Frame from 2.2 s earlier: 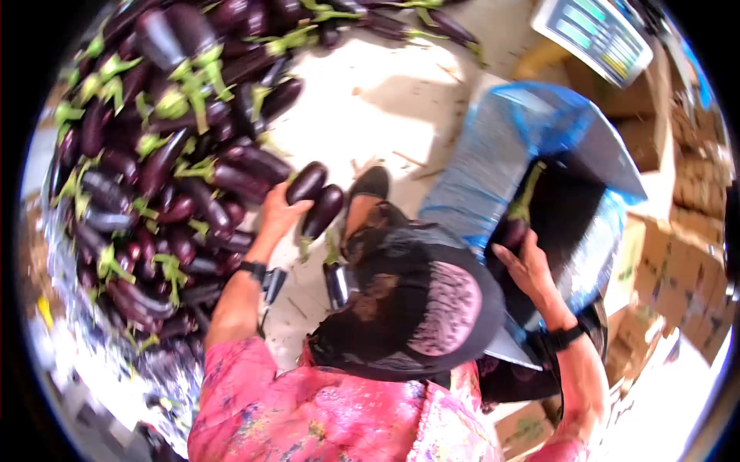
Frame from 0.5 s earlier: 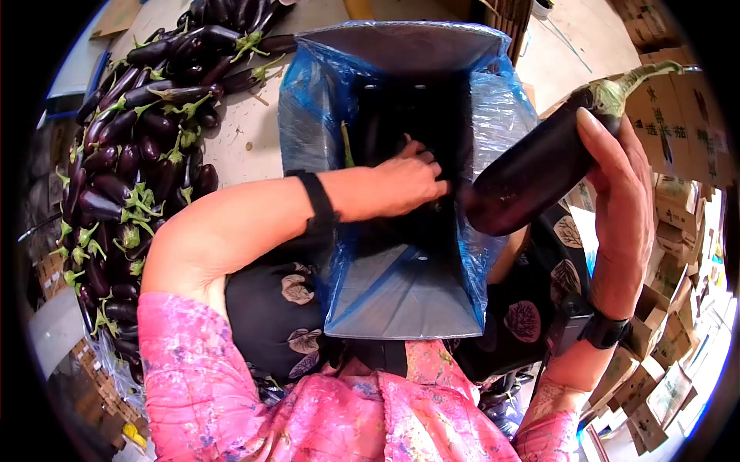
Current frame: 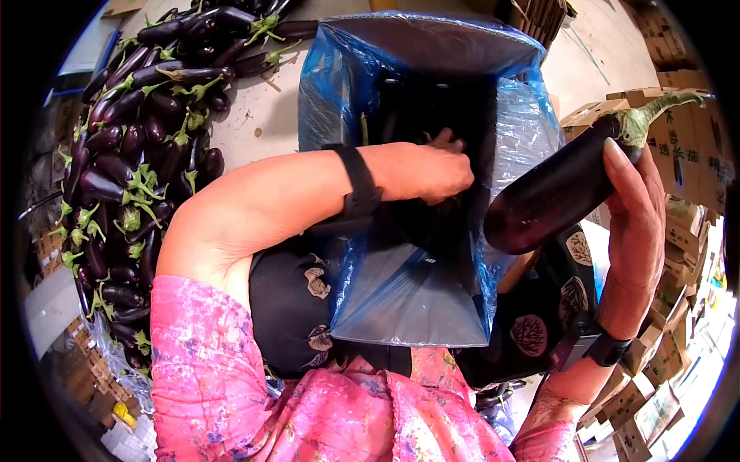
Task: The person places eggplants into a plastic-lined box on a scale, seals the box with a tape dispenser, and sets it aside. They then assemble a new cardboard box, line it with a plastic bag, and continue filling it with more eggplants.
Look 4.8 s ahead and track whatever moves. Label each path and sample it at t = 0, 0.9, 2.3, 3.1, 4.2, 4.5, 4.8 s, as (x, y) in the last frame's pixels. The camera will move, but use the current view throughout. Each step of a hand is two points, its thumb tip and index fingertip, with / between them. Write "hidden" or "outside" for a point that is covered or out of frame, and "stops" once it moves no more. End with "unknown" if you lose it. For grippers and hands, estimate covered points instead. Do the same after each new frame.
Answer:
dark purple eggplant with long green stem: (557, 189) (546, 185) (541, 128) (579, 149) (485, 218) (433, 224) (430, 211)
plump purple eggplant: hidden (435, 171) (445, 177) (408, 232) (396, 227) stops
slender purple eggplant: hidden hidden hidden hidden hidden (214, 240) (251, 211)
left hand: (427, 213)/(454, 196) (410, 178)/(426, 165) (299, 173)/(317, 134) (461, 174)/(465, 149) (411, 159)/(407, 156) (240, 164)/(263, 149) (239, 227)/(230, 210)
right hand: (612, 144)/(602, 128) (593, 143)/(581, 121) (629, 126)/(600, 117) (674, 182)/(658, 160) (529, 155)/(516, 140) (415, 196)/(452, 174) (428, 214)/(446, 153)

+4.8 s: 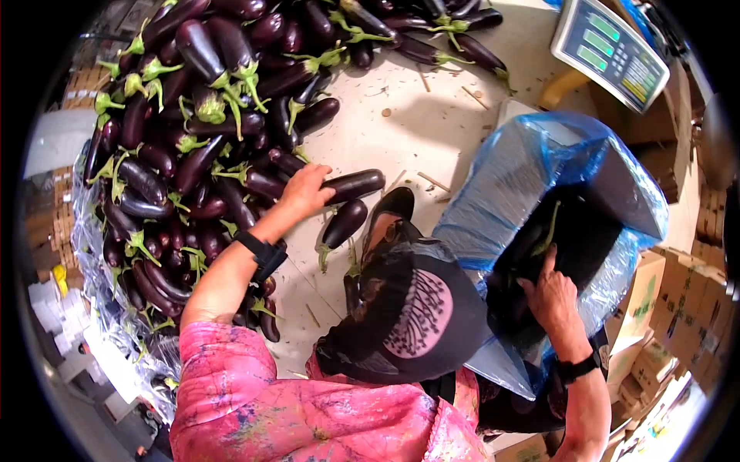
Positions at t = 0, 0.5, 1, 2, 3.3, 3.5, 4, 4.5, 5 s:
dark purple eggplant with long green stem: (523, 281) (527, 293) (552, 299) (531, 287) (531, 287) (531, 287) (531, 287) (531, 287) hidden
slender purple eggplant: (351, 185) (397, 174) hidden hidden hidden hidden hidden hidden hidden
large glossy dark eggplant: (343, 223) (343, 223) (343, 223) (506, 244) (572, 281) (580, 288) (622, 315) (631, 333) (577, 301)
long purple eggplant with curved stem: hidden hidden hidden hidden (342, 154) (397, 133) (532, 290) (518, 283) (529, 288)
left hand: (329, 192)/(327, 170) (368, 198)/(382, 155) (432, 156)/(442, 119) (474, 252)/(534, 190) (347, 130)/(330, 104) (371, 66)/(375, 59) (566, 273)/(565, 225) (547, 275)/(532, 239) (563, 258)/(585, 209)
right hand: (524, 283)/(559, 246) (547, 268)/(558, 245) (567, 274)/(559, 258) (596, 226)/(560, 219) (597, 264)/(579, 245) (602, 267)/(584, 250) (649, 293)/(626, 275) (657, 321)/(634, 298) (582, 287)/(588, 264)

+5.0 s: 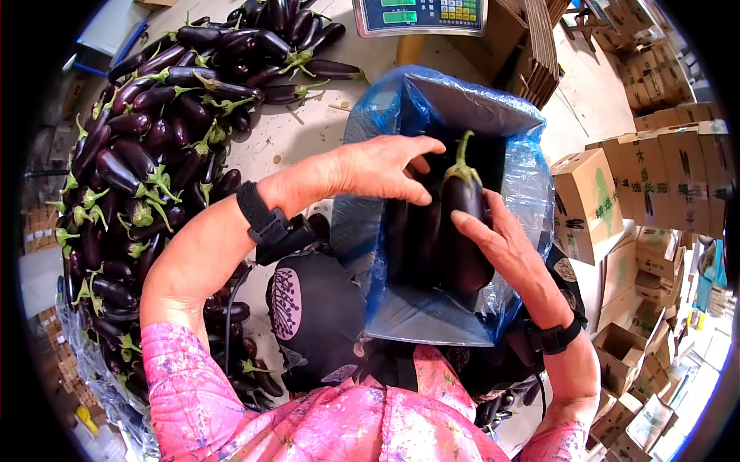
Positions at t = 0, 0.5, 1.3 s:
large glossy dark eggplant: (465, 231) (457, 190) (456, 224)
left hand: (423, 200)/(437, 146) (442, 215)/(482, 163) (307, 256)/(312, 240)
right hand: (458, 216)/(474, 193) (475, 204)/(459, 167) (475, 212)/(452, 193)

